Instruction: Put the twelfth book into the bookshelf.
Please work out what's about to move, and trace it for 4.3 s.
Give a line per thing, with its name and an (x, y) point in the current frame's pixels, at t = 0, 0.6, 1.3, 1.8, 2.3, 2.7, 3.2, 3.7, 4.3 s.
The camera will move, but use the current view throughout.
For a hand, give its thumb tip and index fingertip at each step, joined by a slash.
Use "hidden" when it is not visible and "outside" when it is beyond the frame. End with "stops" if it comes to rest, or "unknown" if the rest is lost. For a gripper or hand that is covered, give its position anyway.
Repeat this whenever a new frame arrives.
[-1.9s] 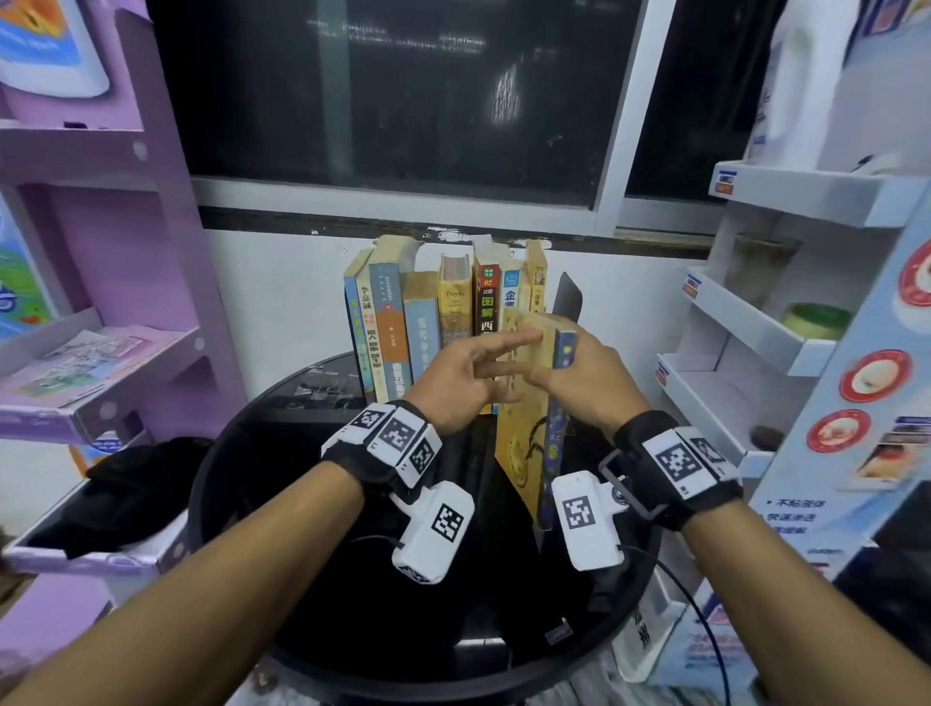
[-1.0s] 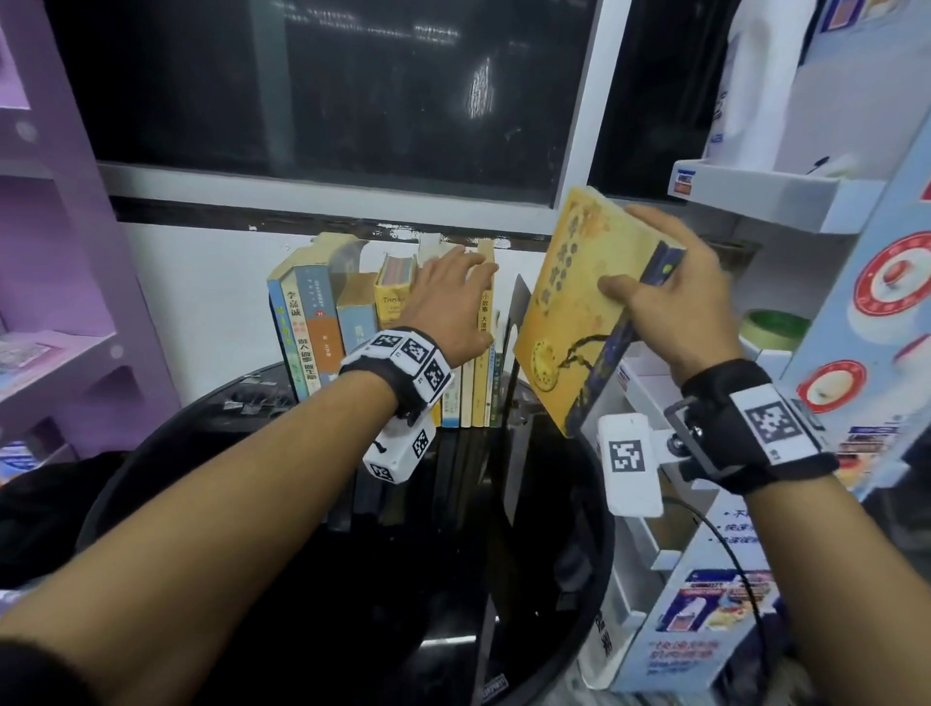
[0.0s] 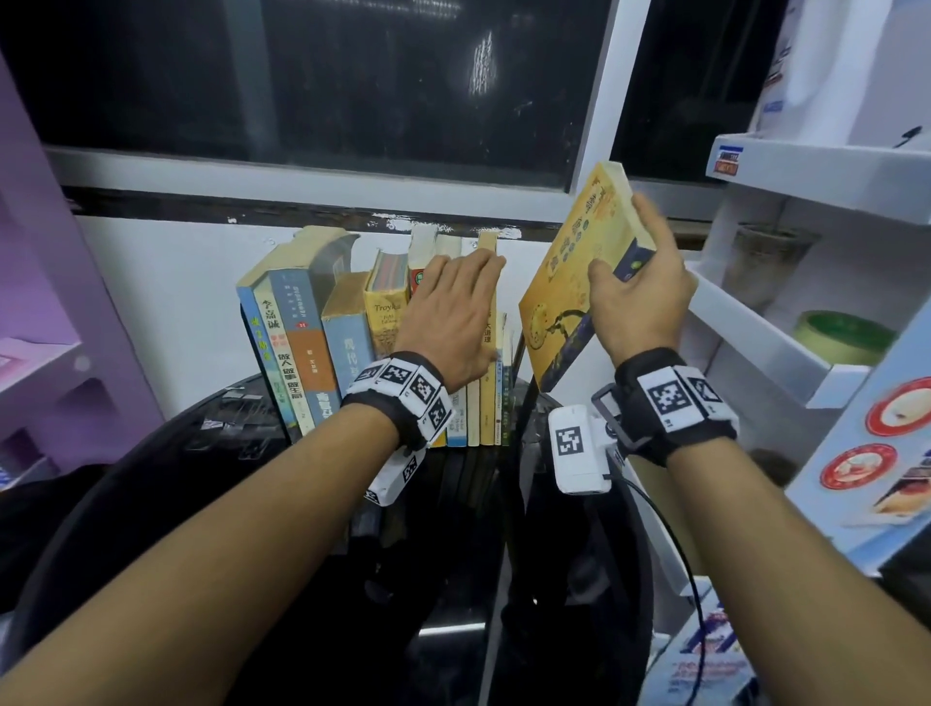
yellow book with dark blue spine: (582, 274) (540, 302) (549, 289) (616, 179) (596, 255) (563, 283) (534, 323) (530, 332) (523, 345)
right hand: (601, 262)/(641, 198) (544, 278)/(570, 227) (556, 261)/(581, 205) (650, 158)/(700, 77) (617, 236)/(665, 180) (584, 270)/(622, 212) (543, 323)/(565, 271) (533, 326)/(546, 273) (532, 324)/(536, 285)

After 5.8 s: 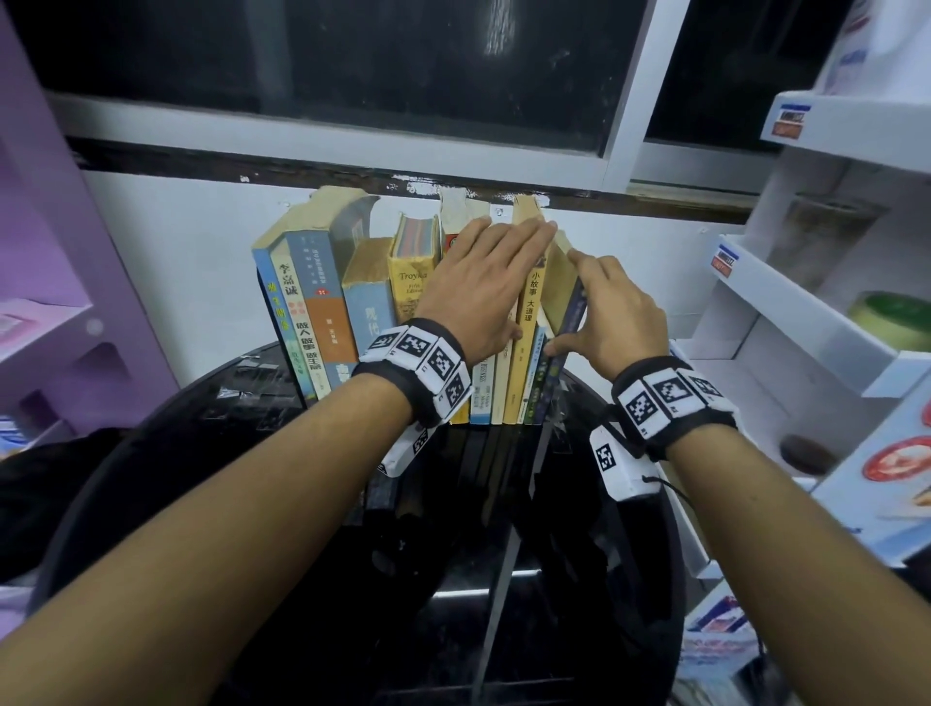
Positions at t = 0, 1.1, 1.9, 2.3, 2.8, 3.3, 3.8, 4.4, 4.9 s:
left hand: (518, 334)/(542, 226) (344, 300)/(303, 271) (341, 309)/(311, 253) (334, 314)/(303, 258) (298, 306)/(252, 225) (281, 266)/(285, 213) (287, 281)/(297, 230) (294, 274)/(299, 220) (344, 287)/(338, 211)
right hand: (543, 351)/(573, 258) (513, 335)/(572, 271) (520, 344)/(569, 273) (526, 338)/(573, 273) (507, 289)/(540, 215) (313, 437)/(278, 368) (324, 419)/(288, 356) (345, 424)/(302, 362) (367, 418)/(334, 356)

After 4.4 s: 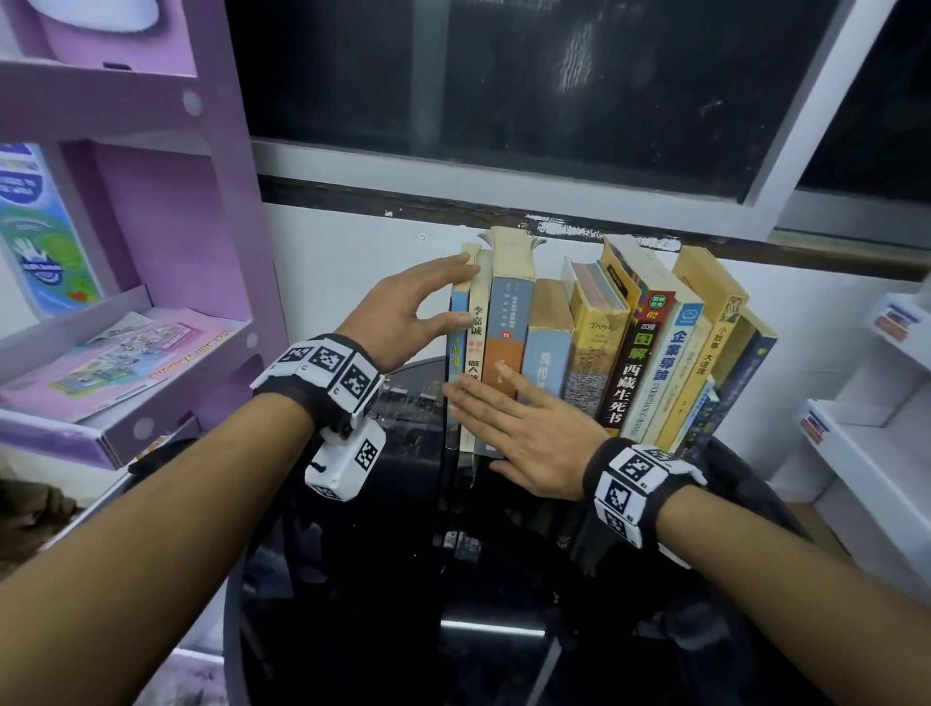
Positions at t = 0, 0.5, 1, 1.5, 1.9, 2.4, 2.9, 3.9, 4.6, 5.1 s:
left hand: (471, 314)/(476, 263) (512, 329)/(514, 257) (537, 333)/(539, 252) (575, 341)/(609, 290) (580, 341)/(618, 291) (634, 330)/(643, 258) (632, 333)/(642, 267) (676, 331)/(700, 279) (729, 326)/(768, 263) (728, 329)/(766, 269)
right hand: (491, 462)/(458, 397) (512, 457)/(485, 392) (543, 465)/(517, 396) (556, 465)/(535, 394) (573, 472)/(549, 398) (597, 465)/(574, 393) (597, 470)/(577, 396) (638, 480)/(617, 403) (666, 483)/(639, 411) (667, 497)/(638, 428)

